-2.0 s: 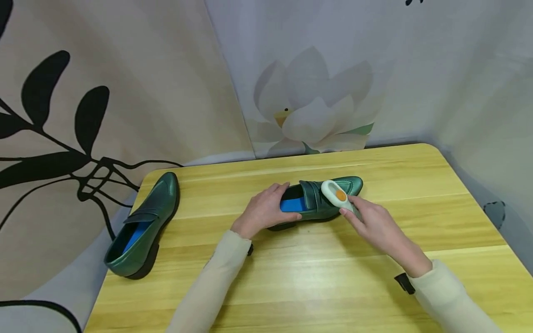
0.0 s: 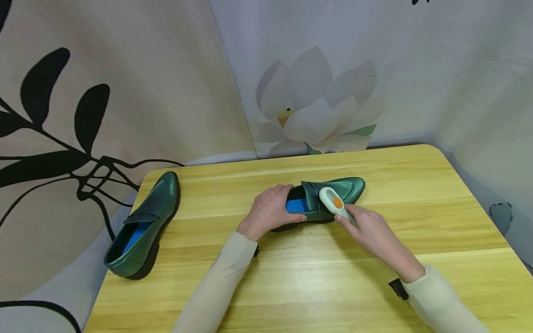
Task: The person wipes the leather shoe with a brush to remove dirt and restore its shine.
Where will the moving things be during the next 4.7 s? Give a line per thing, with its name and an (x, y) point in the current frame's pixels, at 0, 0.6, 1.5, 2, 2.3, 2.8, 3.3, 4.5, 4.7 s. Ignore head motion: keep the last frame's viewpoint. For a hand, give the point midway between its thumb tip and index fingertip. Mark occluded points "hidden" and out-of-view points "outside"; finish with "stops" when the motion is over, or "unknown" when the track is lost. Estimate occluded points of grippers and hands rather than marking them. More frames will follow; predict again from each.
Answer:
white shoe brush with orange button: (336, 204) (336, 205) (336, 196) (332, 187) (323, 178) (329, 171) (338, 188) (351, 199) (363, 189)
right hand: (334, 213) (334, 219) (334, 205) (330, 195) (324, 189) (327, 179) (336, 192) (351, 206) (362, 197)

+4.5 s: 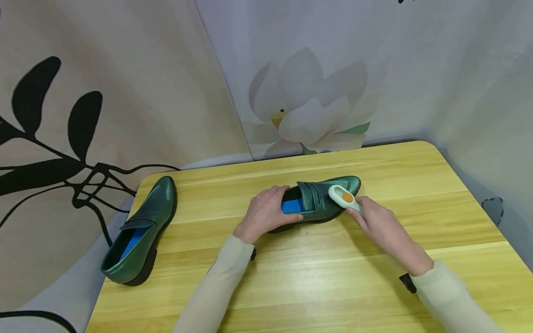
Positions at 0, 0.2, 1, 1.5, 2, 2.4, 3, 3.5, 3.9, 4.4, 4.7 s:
green leather loafer: (313, 201) (314, 200) (313, 200) (314, 200) (313, 200) (313, 199) (313, 193) (312, 195) (312, 195) (312, 188) (313, 181)
white shoe brush with orange button: (346, 198) (358, 187) (350, 194) (361, 184) (371, 178) (369, 177) (369, 172) (330, 172) (363, 174) (379, 171) (380, 169)
left hand: (290, 202) (290, 202) (290, 201) (290, 202) (290, 202) (288, 204) (285, 198) (286, 202) (286, 202) (285, 194) (287, 185)
right hand: (347, 205) (357, 196) (351, 200) (361, 190) (372, 184) (368, 182) (367, 177) (332, 178) (362, 179) (378, 175) (380, 175)

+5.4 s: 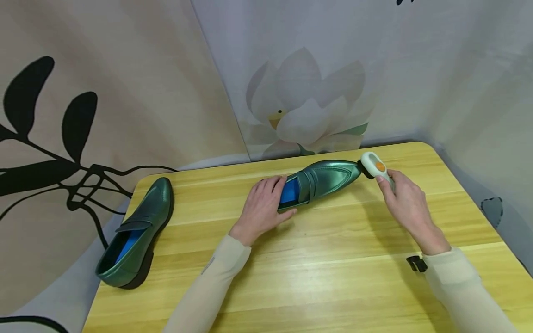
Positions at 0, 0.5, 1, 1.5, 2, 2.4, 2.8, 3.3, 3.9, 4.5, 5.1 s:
green leather loafer: (309, 185) (310, 191) (311, 193) (311, 197) (311, 198) (311, 201) (311, 200) (312, 200) stops
white shoe brush with orange button: (378, 168) (377, 169) (378, 171) (340, 170) (356, 176) (369, 187) (382, 190) (377, 186) (369, 178) (353, 179) (345, 180)
left hand: (286, 193) (281, 192) (279, 200) (280, 206) (274, 200) (270, 201) (270, 201) (271, 205) (276, 207) (280, 205) (282, 204)
right hand: (378, 175) (378, 176) (381, 177) (344, 175) (358, 181) (373, 190) (386, 194) (380, 192) (371, 184) (356, 185) (350, 183)

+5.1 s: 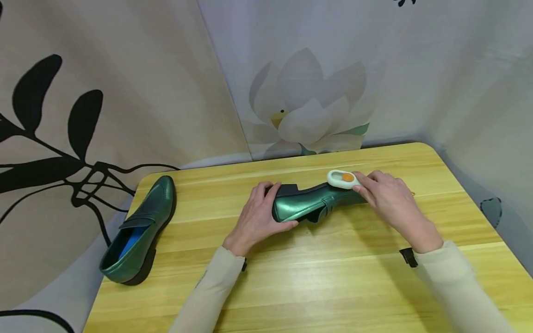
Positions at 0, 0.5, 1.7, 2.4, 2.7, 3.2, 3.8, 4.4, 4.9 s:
white shoe brush with orange button: (346, 179) (338, 179) (328, 183) (377, 177) (362, 177) (358, 179) (380, 179) (371, 182) (330, 188)
left hand: (283, 203) (283, 203) (285, 203) (281, 199) (281, 200) (281, 200) (276, 209) (271, 216) (280, 208)
right hand: (351, 182) (342, 184) (331, 187) (380, 184) (363, 186) (359, 188) (381, 189) (372, 189) (332, 193)

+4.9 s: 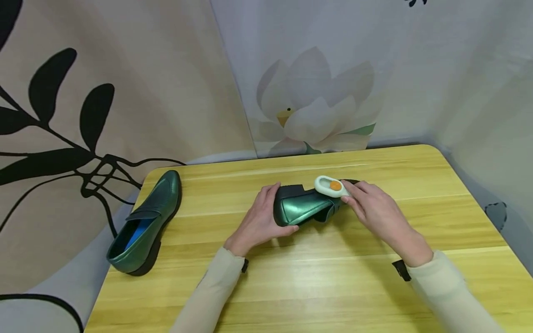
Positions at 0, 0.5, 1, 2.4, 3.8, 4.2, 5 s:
green leather loafer: (316, 203) (322, 189) (325, 186) (318, 201) (327, 188) (320, 201) (321, 199)
white shoe brush with orange button: (334, 187) (300, 204) (309, 194) (317, 182) (308, 197) (339, 186) (342, 186)
right hand: (337, 192) (305, 206) (314, 198) (319, 184) (312, 200) (339, 192) (346, 190)

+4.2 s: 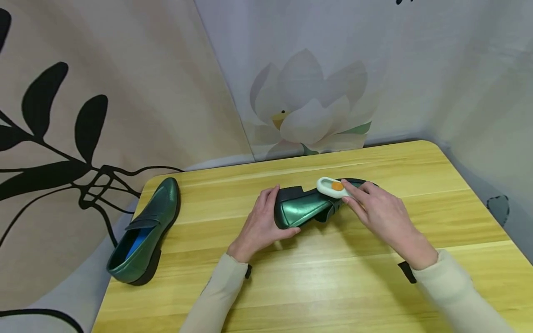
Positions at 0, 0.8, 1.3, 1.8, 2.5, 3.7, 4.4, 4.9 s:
white shoe brush with orange button: (336, 188) (338, 187) (348, 183) (378, 178) (388, 181) (362, 175) (341, 184) (336, 186)
right hand: (336, 193) (343, 191) (352, 186) (378, 186) (388, 190) (366, 179) (346, 186) (341, 189)

